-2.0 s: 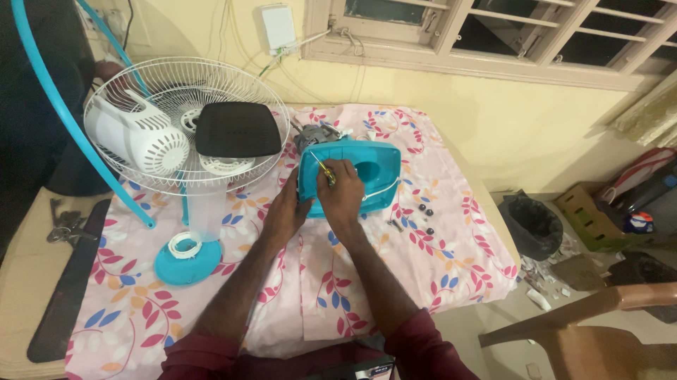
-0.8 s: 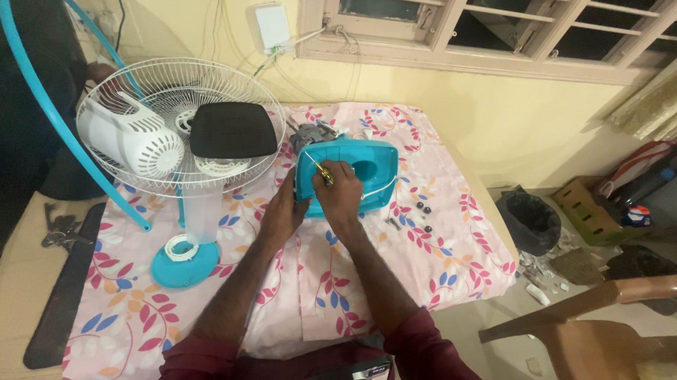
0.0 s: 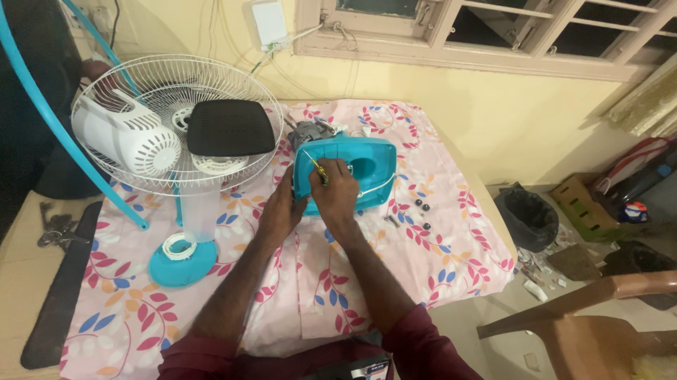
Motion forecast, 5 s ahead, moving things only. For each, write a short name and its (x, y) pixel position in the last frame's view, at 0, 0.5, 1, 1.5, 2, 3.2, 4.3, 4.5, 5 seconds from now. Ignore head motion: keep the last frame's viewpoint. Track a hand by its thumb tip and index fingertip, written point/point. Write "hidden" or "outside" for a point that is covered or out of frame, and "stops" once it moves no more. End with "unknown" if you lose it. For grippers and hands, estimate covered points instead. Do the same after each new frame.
yellow-handled screwdriver: (318, 168) (317, 168) (321, 168) (321, 169) (417, 200) hidden (365, 186) (360, 188) (372, 180)
left hand: (308, 198)/(289, 164) (306, 198)/(290, 164) (307, 199)/(288, 165) (308, 200)/(289, 165) (308, 203)/(290, 168) (308, 201)/(290, 165) (304, 197)/(305, 180) (306, 198)/(305, 177) (314, 206)/(303, 172)
right hand: (317, 169)/(319, 162) (316, 171)/(316, 162) (317, 167)/(322, 164) (322, 172)/(321, 163) (408, 195)/(410, 193) (410, 191)/(407, 190) (358, 175)/(361, 164) (350, 176)/(354, 168) (368, 180)/(374, 167)

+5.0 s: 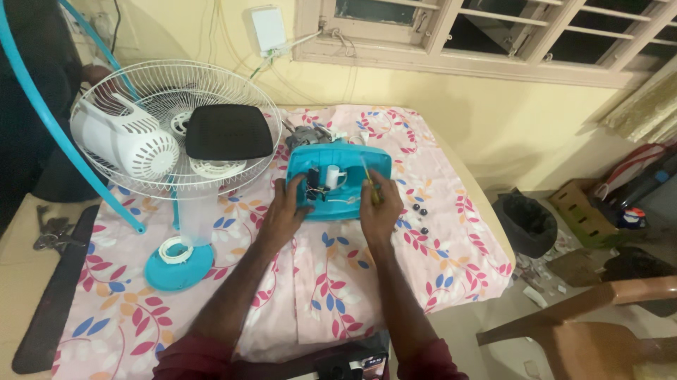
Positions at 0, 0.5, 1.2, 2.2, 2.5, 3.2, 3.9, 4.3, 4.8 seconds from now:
yellow-handled screwdriver: (370, 183) (361, 199) (355, 192) hidden hidden (359, 190) (354, 192) (351, 193) (363, 194)
left hand: (313, 209)/(302, 174) (306, 202)/(298, 176) (310, 201)/(300, 183) (309, 203)/(301, 182) (307, 203)/(300, 182) (309, 204)/(300, 184) stops
right hand: (366, 183)/(372, 171) (356, 195)/(358, 190) (354, 191)/(355, 192) (352, 196)/(349, 192) (360, 206)/(352, 198) (357, 187)/(363, 182) (358, 199)/(352, 182) (346, 203)/(340, 192) (353, 188)/(364, 183)

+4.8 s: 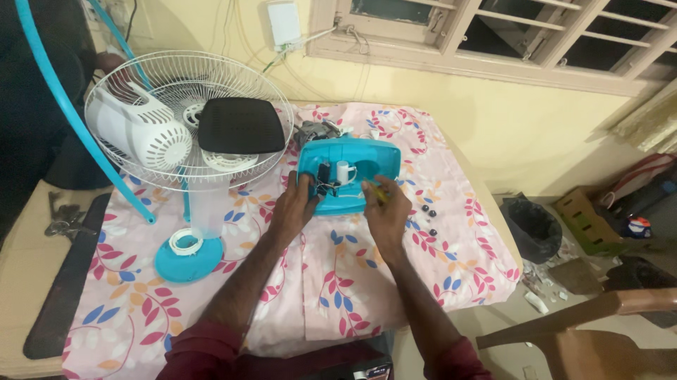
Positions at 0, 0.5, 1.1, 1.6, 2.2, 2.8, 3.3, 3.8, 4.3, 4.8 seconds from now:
teal plastic fan base: (349, 176) (348, 175) (348, 176) (350, 176) (345, 176) (344, 176) (343, 175) (337, 168) stops
yellow-handled screwdriver: (376, 191) (369, 187) (371, 188) (372, 187) (373, 186) hidden hidden hidden (357, 180) (361, 183)
left hand: (320, 199)/(310, 183) (320, 199)/(309, 183) (319, 199)/(309, 183) (320, 198)/(310, 184) (316, 198)/(306, 185) (317, 198)/(305, 184) (314, 196)/(303, 183) (304, 189)/(300, 171) stops
right hand: (367, 184)/(377, 180) (365, 186)/(370, 185) (364, 181)/(371, 187) (370, 200)/(365, 192) (366, 186)/(379, 170) (359, 188)/(360, 181) (363, 178)/(370, 171) (351, 178)/(352, 173) stops

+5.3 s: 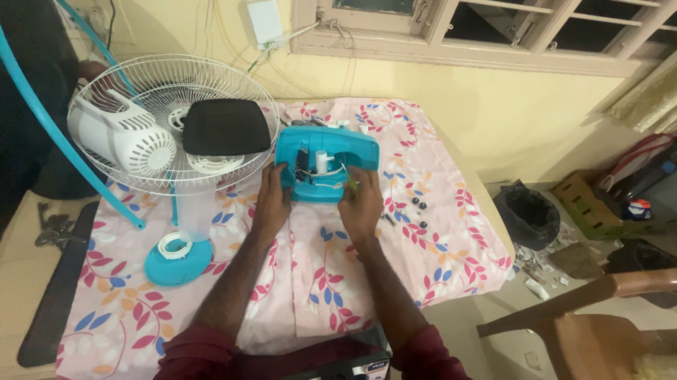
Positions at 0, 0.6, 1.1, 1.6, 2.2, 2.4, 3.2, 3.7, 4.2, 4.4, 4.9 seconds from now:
yellow-handled screwdriver: (350, 183) (340, 168) (339, 170) (362, 175) (413, 197) (406, 200) (345, 167) (352, 166) (365, 165) (354, 166) (330, 178)
black switch assembly with white buttons: (303, 164) (303, 164) (303, 164) (303, 164) (303, 164) (303, 164) (303, 164) (303, 164) (303, 164) (303, 164) (307, 180)
left hand: (289, 189)/(284, 163) (290, 190)/(285, 164) (291, 189)/(285, 164) (291, 191)/(286, 165) (290, 191)/(285, 166) (291, 191)/(286, 166) (291, 192)/(287, 166) (291, 192)/(285, 166) (291, 193)/(292, 169) (294, 191)/(294, 175) (300, 192)/(297, 184)
right hand: (347, 185)/(350, 170) (331, 159)/(338, 161) (334, 163)/(338, 158) (354, 169)/(359, 161) (404, 200)/(409, 197) (401, 207)/(402, 206) (330, 169)/(338, 153) (336, 166)/(337, 160) (348, 162)/(348, 155) (336, 164)/(336, 159) (317, 176)/(319, 171)

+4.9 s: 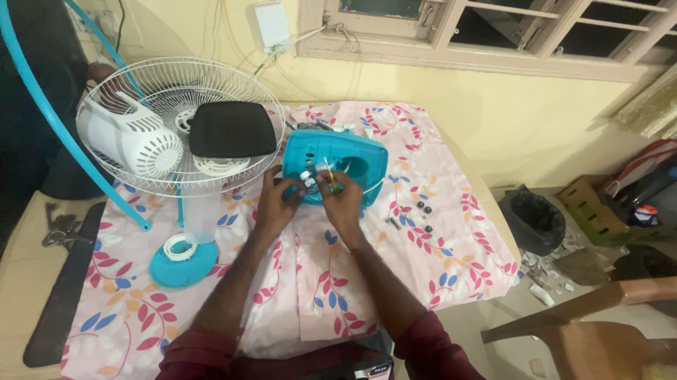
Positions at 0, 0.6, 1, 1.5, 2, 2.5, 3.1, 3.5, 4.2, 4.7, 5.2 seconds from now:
yellow-handled screwdriver: (333, 179) (349, 175) (356, 179) (350, 181) (346, 192) (344, 191) (354, 185) stops
black switch assembly with white buttons: (310, 182) (314, 181) (319, 184) (313, 196) (314, 197) (316, 191) (321, 177) (320, 176) (321, 178) stops
right hand: (320, 177)/(322, 173) (337, 175)/(333, 180) (345, 184)/(340, 183) (336, 190)/(334, 182) (332, 196)/(329, 191) (334, 195)/(330, 189) (339, 184)/(337, 176) (338, 185)/(336, 179) (338, 186)/(336, 177) (332, 188)/(336, 178) (328, 193)/(338, 176)

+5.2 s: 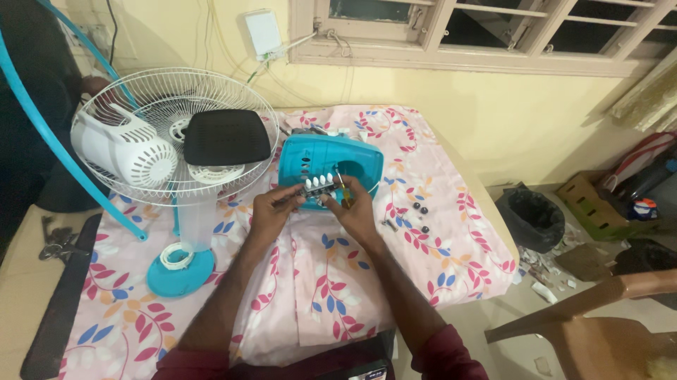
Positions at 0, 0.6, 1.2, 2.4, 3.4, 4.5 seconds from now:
left hand: (303, 200)/(303, 186) (301, 198)/(302, 186) (297, 195)/(299, 183) (296, 192)/(300, 183) (294, 198)/(300, 175) (286, 208)/(302, 180)

